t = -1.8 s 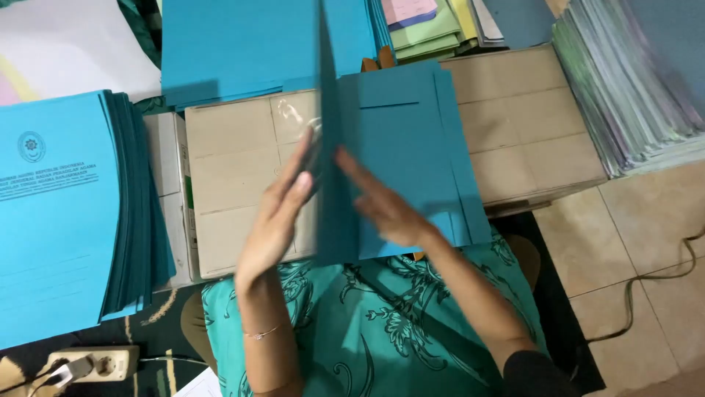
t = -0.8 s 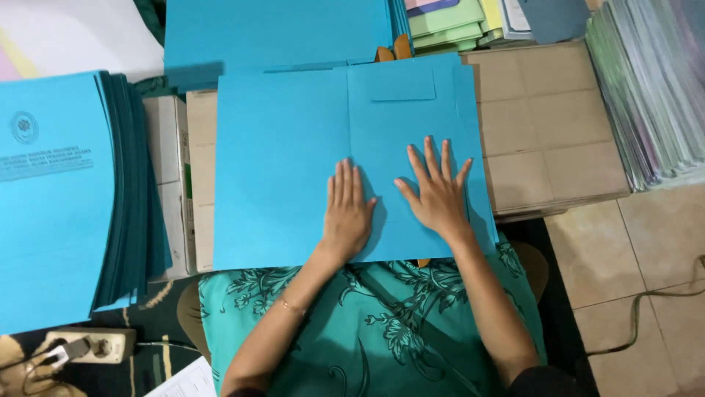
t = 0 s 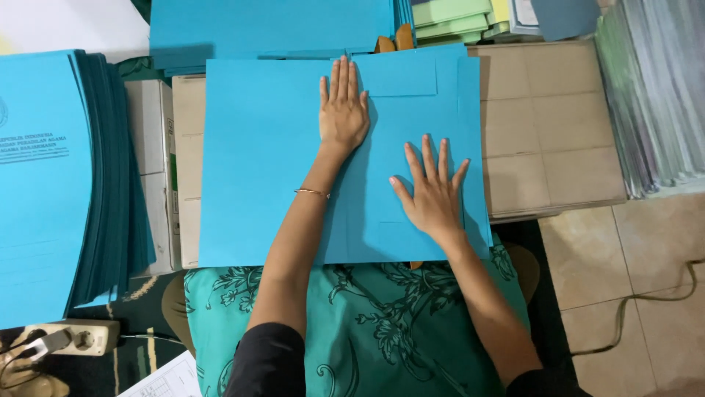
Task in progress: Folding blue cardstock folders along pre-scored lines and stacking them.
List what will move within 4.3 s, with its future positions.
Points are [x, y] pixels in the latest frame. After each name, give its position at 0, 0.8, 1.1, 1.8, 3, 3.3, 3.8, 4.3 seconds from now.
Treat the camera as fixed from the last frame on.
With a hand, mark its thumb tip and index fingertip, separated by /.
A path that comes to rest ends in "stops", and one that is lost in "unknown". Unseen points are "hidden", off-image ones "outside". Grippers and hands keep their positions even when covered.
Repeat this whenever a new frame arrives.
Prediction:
blue cardstock folder: [346, 159] [342, 130] [342, 133] [345, 139] stops
left hand: [365, 93]/[350, 62] [371, 138]/[353, 107] [371, 139]/[354, 109] [370, 143]/[352, 112] [372, 144]/[354, 114] [372, 142]/[355, 112] [370, 142]/[353, 111] [372, 125]/[351, 95]
right hand: [392, 181]/[410, 145] [377, 112]/[391, 78] [374, 101]/[393, 60] [357, 33]/[373, 8] [447, 154]/[477, 127] [449, 163]/[479, 129] [439, 62]/[466, 37] [413, 133]/[423, 99]

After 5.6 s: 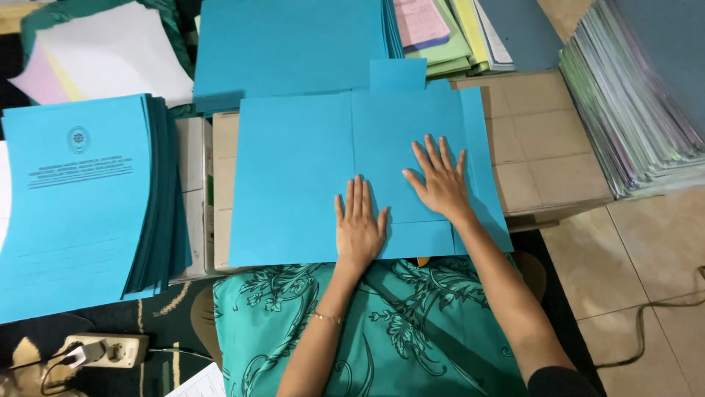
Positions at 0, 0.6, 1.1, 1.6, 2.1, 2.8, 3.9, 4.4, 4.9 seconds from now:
left hand: [387, 208]/[365, 181] [382, 213]/[368, 187] [382, 213]/[368, 187] [381, 215]/[364, 188] [381, 214]/[367, 188] [431, 239]/[422, 210] [403, 138]/[381, 111] [386, 116]/[362, 94] [384, 149]/[360, 126]
right hand: [405, 174]/[413, 145] [431, 229]/[426, 190] [431, 241]/[419, 228] [395, 298]/[392, 254] [395, 254]/[390, 226] [431, 192]/[447, 167] [430, 109]/[452, 87] [430, 106]/[453, 86] [430, 99]/[452, 81]

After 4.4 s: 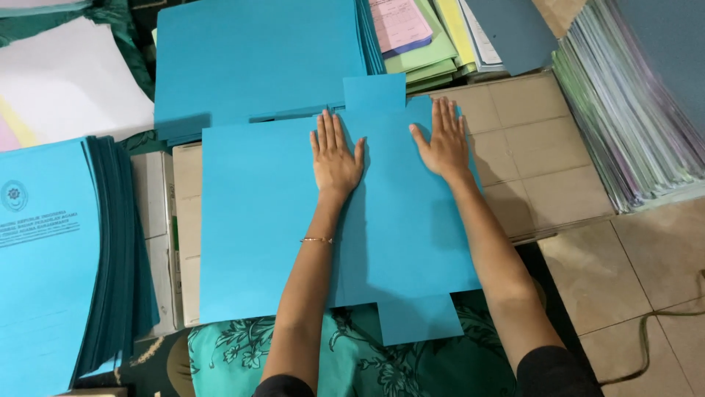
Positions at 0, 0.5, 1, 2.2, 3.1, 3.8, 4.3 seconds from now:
blue cardstock folder: [336, 207] [333, 200] [335, 202] [332, 215] [310, 122] [273, 62] [247, 65]
left hand: [364, 139]/[334, 115] [364, 179]/[335, 154] [365, 179]/[337, 154] [377, 269]/[354, 236] [359, 224]/[342, 192] [319, 116]/[309, 112] [351, 165]/[334, 136]
right hand: [411, 126]/[436, 100] [411, 118]/[434, 95] [422, 198]/[439, 167] [465, 247]/[497, 225] [479, 179]/[487, 159] [369, 65]/[371, 57] [348, 131]/[355, 105]

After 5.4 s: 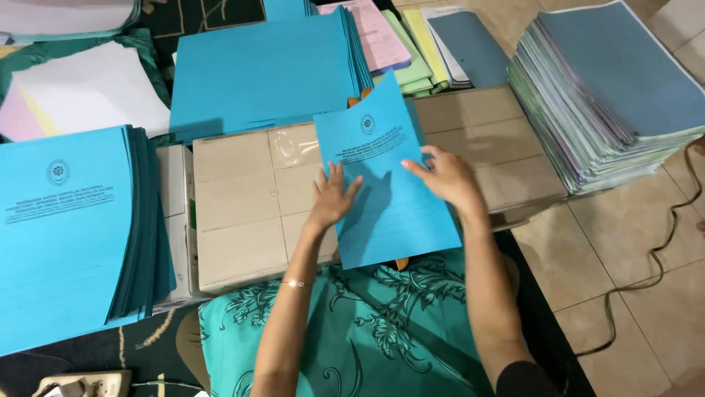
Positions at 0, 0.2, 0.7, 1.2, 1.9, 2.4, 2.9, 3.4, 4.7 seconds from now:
blue cardstock folder: [386, 179] [373, 169] [331, 193] [329, 193] [327, 200] [326, 204] [330, 196] [335, 193] [335, 202]
left hand: [364, 180]/[340, 164] [325, 138]/[317, 121] [230, 190]/[205, 146] [232, 187]/[200, 176] [351, 175]/[331, 150] [338, 139]/[319, 119] [352, 172]/[329, 150] [353, 180]/[333, 159] [353, 184]/[331, 162]
right hand: [405, 164]/[424, 154] [372, 157]/[379, 142] [324, 219]/[323, 192] [376, 201]/[381, 176] [374, 198]/[380, 172] [373, 198]/[379, 172] [370, 196]/[379, 171] [350, 162]/[357, 140] [347, 127]/[358, 107]

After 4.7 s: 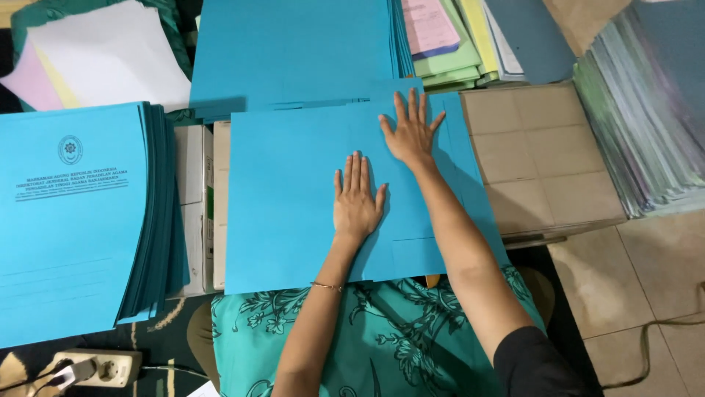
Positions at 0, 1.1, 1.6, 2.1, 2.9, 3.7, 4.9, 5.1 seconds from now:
left hand: [386, 185]/[363, 158] [387, 181]/[366, 156] [387, 176]/[365, 150] [379, 122]/[355, 100] [391, 215]/[365, 188] stops
right hand: [382, 118]/[396, 96] [454, 203]/[475, 177] [433, 119]/[458, 97] [435, 121]/[458, 98] [432, 125]/[455, 99] [455, 238]/[442, 180] [427, 237]/[443, 203] [443, 227]/[462, 195]

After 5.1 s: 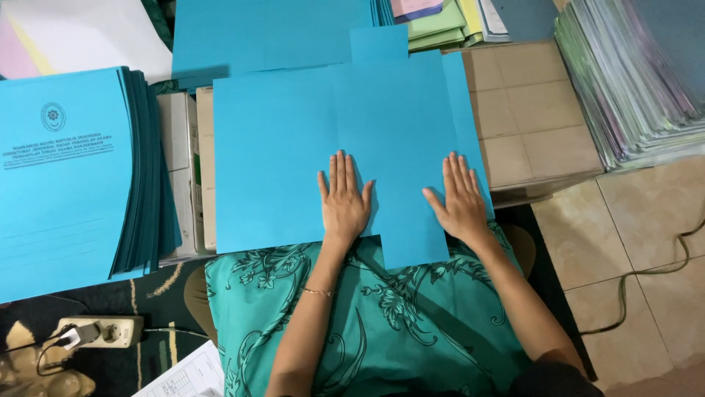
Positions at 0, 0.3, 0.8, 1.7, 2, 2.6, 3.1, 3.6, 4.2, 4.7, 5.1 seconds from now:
blue cardstock folder: [338, 150] [337, 147] [333, 150] [336, 157] [338, 157] [341, 157] [341, 152] [340, 155] [332, 157] [319, 62] outside
left hand: [372, 182]/[348, 155] [405, 197]/[386, 169] [407, 200]/[387, 169] [363, 96]/[340, 72] [361, 95]/[340, 72] [362, 95]/[342, 72] [367, 109]/[347, 89] [380, 183]/[358, 156] [378, 218]/[360, 187] [373, 167]/[353, 134] [330, 59]/[308, 40]
right hand: [426, 191]/[445, 159] [422, 159]/[447, 129] [403, 88]/[428, 66] [368, 111]/[384, 78] [361, 80]/[374, 52] [398, 140]/[410, 113] [405, 181]/[420, 151] [419, 172]/[441, 148] [463, 171]/[474, 164] [475, 100]/[486, 86] outside

